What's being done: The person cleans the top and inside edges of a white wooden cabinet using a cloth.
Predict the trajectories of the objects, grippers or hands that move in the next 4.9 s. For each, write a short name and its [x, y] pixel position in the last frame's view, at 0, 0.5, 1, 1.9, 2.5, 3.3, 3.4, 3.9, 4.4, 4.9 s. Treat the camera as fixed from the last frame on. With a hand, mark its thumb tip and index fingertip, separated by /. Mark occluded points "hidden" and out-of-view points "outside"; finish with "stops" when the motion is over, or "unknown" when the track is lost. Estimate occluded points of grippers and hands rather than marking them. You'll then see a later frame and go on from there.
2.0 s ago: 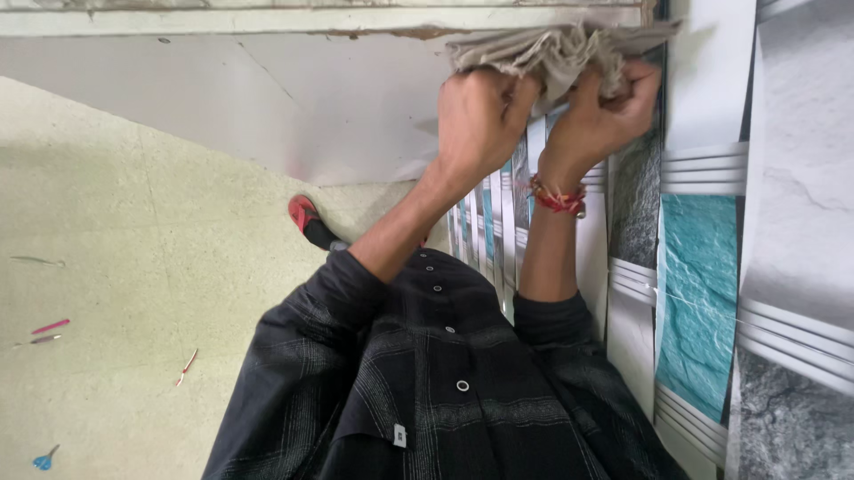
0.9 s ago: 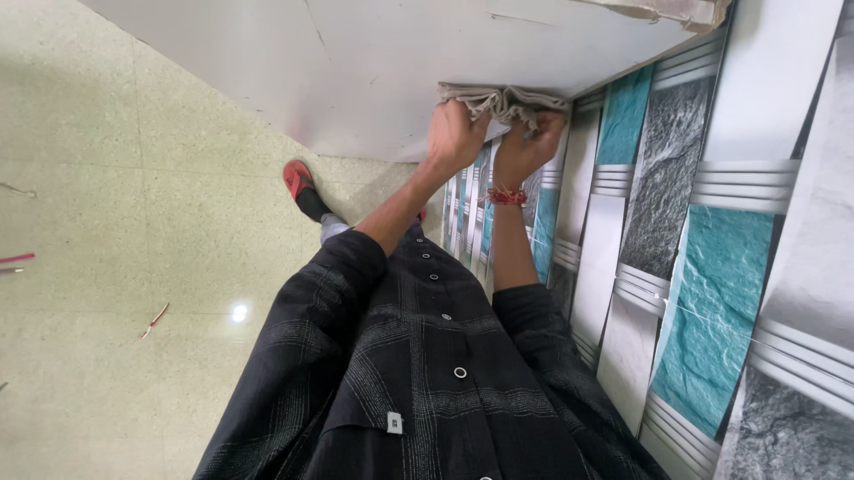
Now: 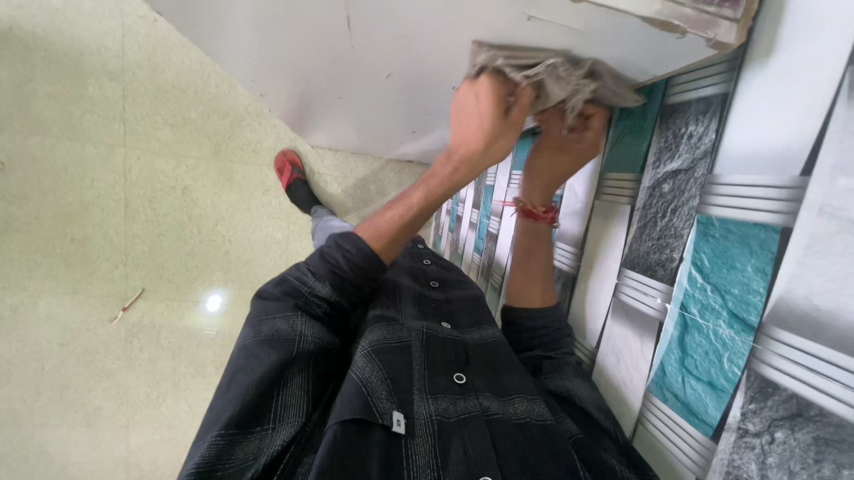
grey-brown cleaning cloth: [554, 77] [499, 105] [645, 26] [482, 33] [516, 3] outside [348, 30] outside [311, 89] [337, 96]
left hand: [529, 85]/[515, 104] [481, 112]/[469, 116] [597, 57]/[583, 68] [439, 47]/[435, 72] [431, 19]/[447, 35] [312, 10]/[330, 30] [311, 43]/[314, 64] outside [286, 93]/[290, 97] [334, 99]/[329, 114]
right hand: [556, 104]/[566, 106] [511, 120]/[517, 120] [665, 66]/[669, 67] [499, 73]/[515, 79] [525, 44]/[543, 50] [400, 41]/[415, 48] [367, 60]/[381, 63] outside [331, 104]/[339, 103] [354, 108]/[362, 103]

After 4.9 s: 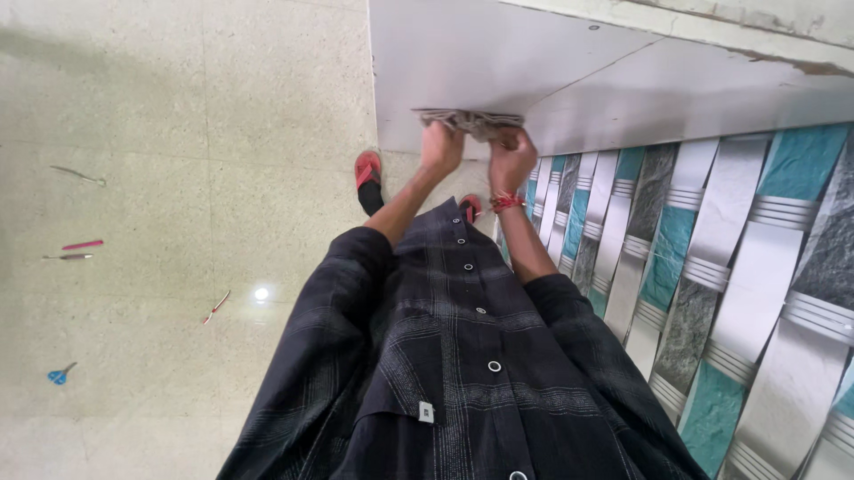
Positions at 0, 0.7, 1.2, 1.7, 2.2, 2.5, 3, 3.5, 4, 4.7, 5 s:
grey-brown cleaning cloth: [470, 123] [458, 122] [513, 125] [634, 139] [609, 116] [648, 125] outside [547, 120] [533, 120] [442, 97] [410, 121]
left hand: [463, 125]/[454, 138] [444, 121]/[446, 122] [495, 128]/[498, 128] [618, 142]/[606, 148] [586, 124]/[591, 125] [629, 131]/[625, 134] [805, 109]/[784, 124] [520, 118]/[528, 129] [516, 121]/[524, 123] [424, 106]/[428, 119] [386, 117]/[387, 125]
right hand: [492, 135]/[501, 130] [480, 131]/[488, 129] [533, 137]/[538, 133] [657, 148]/[660, 142] [633, 127]/[643, 122] [663, 139]/[678, 130] outside [577, 132]/[585, 130] [559, 133]/[566, 129] [467, 124]/[470, 117] [431, 134]/[433, 130]

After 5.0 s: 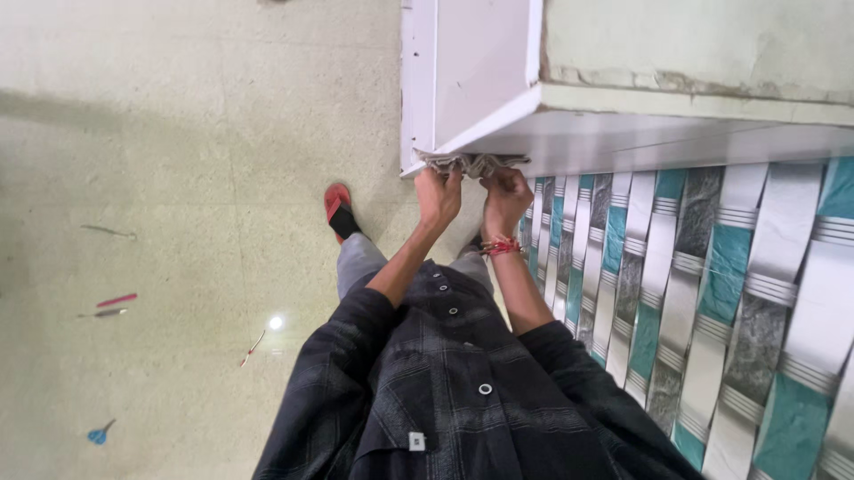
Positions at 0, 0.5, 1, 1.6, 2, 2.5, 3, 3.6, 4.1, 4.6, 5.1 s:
grey-brown cleaning cloth: [471, 164] [382, 64] outside outside [444, 65] [446, 36] [447, 5] outside outside [451, 28] [445, 30]
left hand: [451, 163]/[449, 169] [356, 75]/[360, 72] outside outside [459, 43]/[464, 47] [432, 28]/[437, 34] [421, 8]/outside outside outside outside [437, 3]/[448, 10]
right hand: [491, 174]/[493, 170] [371, 122]/[374, 104] outside [424, 45]/[427, 48] [446, 75]/[464, 76] [427, 47]/[434, 51] [421, 14]/[468, 7] [474, 31]/[485, 41] [486, 14]/[504, 14] [454, 60]/[463, 58] [451, 42]/[460, 51]

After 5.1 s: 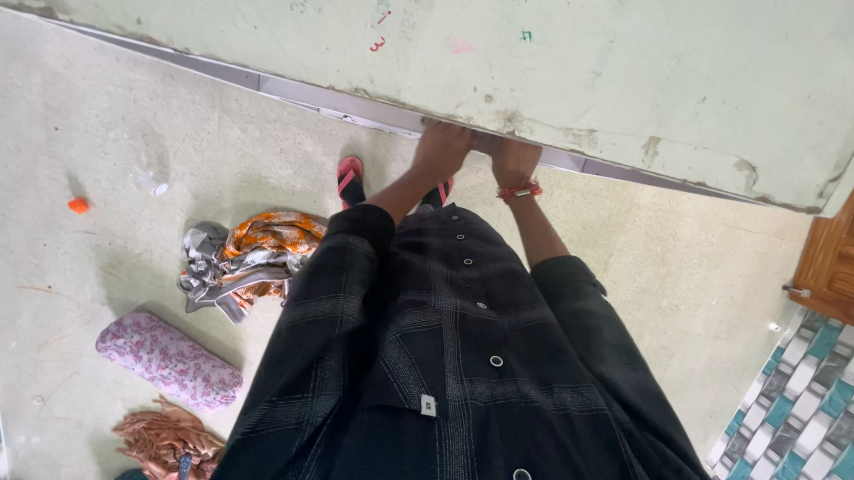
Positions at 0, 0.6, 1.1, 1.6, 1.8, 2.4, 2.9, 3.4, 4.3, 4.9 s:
grey-brown cleaning cloth: [483, 141] [435, 128] [514, 145] [417, 108] [434, 109] [377, 107] [294, 89] [312, 98] [344, 114] [390, 118]
left hand: [463, 146]/[467, 134] [412, 139]/[420, 105] [488, 148]/[506, 129] [395, 143]/[407, 108] [410, 134]/[421, 103] [348, 129]/[363, 91] [278, 98]/[281, 69] [401, 115]/[403, 113] [329, 123]/[338, 97] [373, 121]/[383, 104]
right hand: [493, 136]/[501, 127] [448, 124]/[449, 115] [528, 143]/[534, 134] [432, 136]/[436, 127] [440, 137]/[458, 116] [399, 117]/[401, 100] [302, 76]/[306, 66] [428, 121]/[433, 113] [347, 110]/[345, 101] [387, 125]/[398, 96]

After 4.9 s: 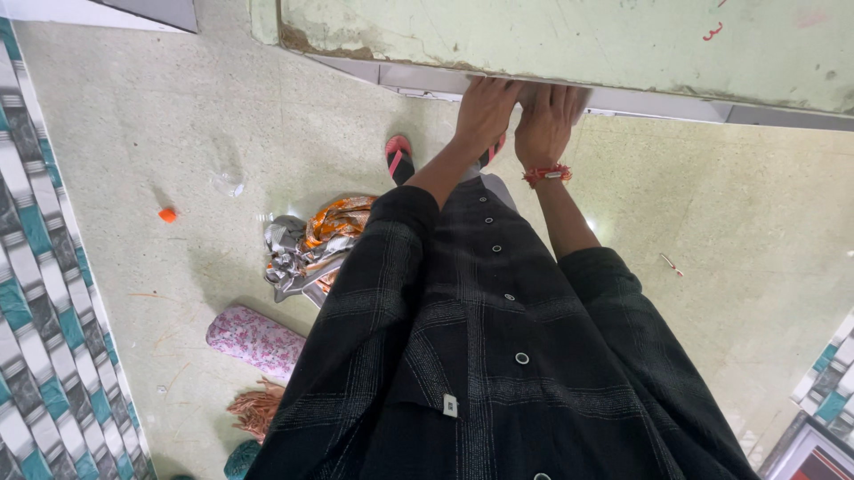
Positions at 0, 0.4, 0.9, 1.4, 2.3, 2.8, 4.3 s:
grey-brown cleaning cloth: [527, 95] [518, 94] [507, 92] [495, 91] [638, 110] [577, 99] [630, 88]
left hand: [506, 100]/[516, 79] [419, 72]/[416, 65] [477, 84]/[474, 81] [485, 115]/[488, 86] [614, 129]/[632, 96] [572, 130]/[575, 99] [625, 119]/[639, 77]
right hand: [527, 103]/[543, 69] [429, 64]/[433, 66] [490, 83]/[494, 73] [502, 111]/[510, 70] [635, 123]/[650, 99] [574, 112]/[580, 106] [627, 81]/[639, 61]

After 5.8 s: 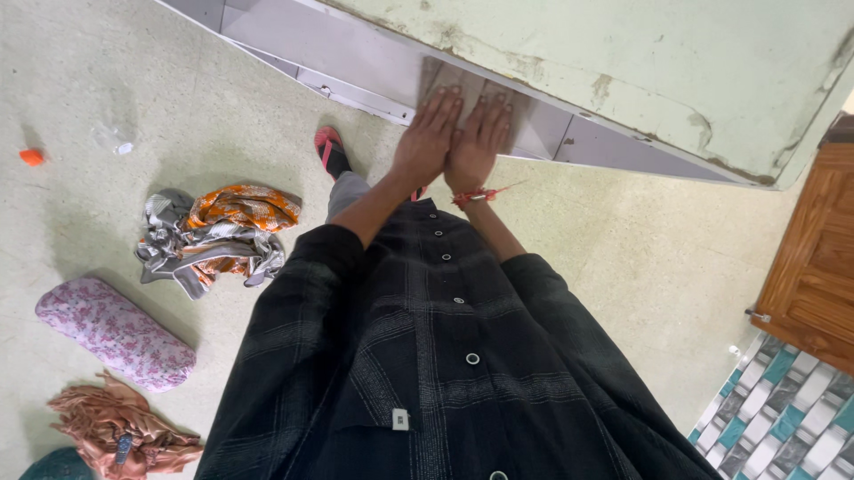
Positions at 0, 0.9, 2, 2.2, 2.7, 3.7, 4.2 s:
grey-brown cleaning cloth: [470, 93] [431, 68] [526, 101] [512, 93] [463, 65] [440, 59] [278, 32]
left hand: [452, 134]/[456, 97] [419, 122]/[418, 77] [496, 143]/[510, 105] [485, 125]/[497, 83] [455, 99]/[460, 53] [421, 118]/[424, 68] [288, 80]/[269, 21]
right hand: [456, 127]/[483, 96] [429, 101]/[448, 62] [505, 137]/[531, 110] [496, 118]/[524, 87] [463, 90]/[479, 59] [418, 116]/[441, 81] [292, 68]/[288, 17]

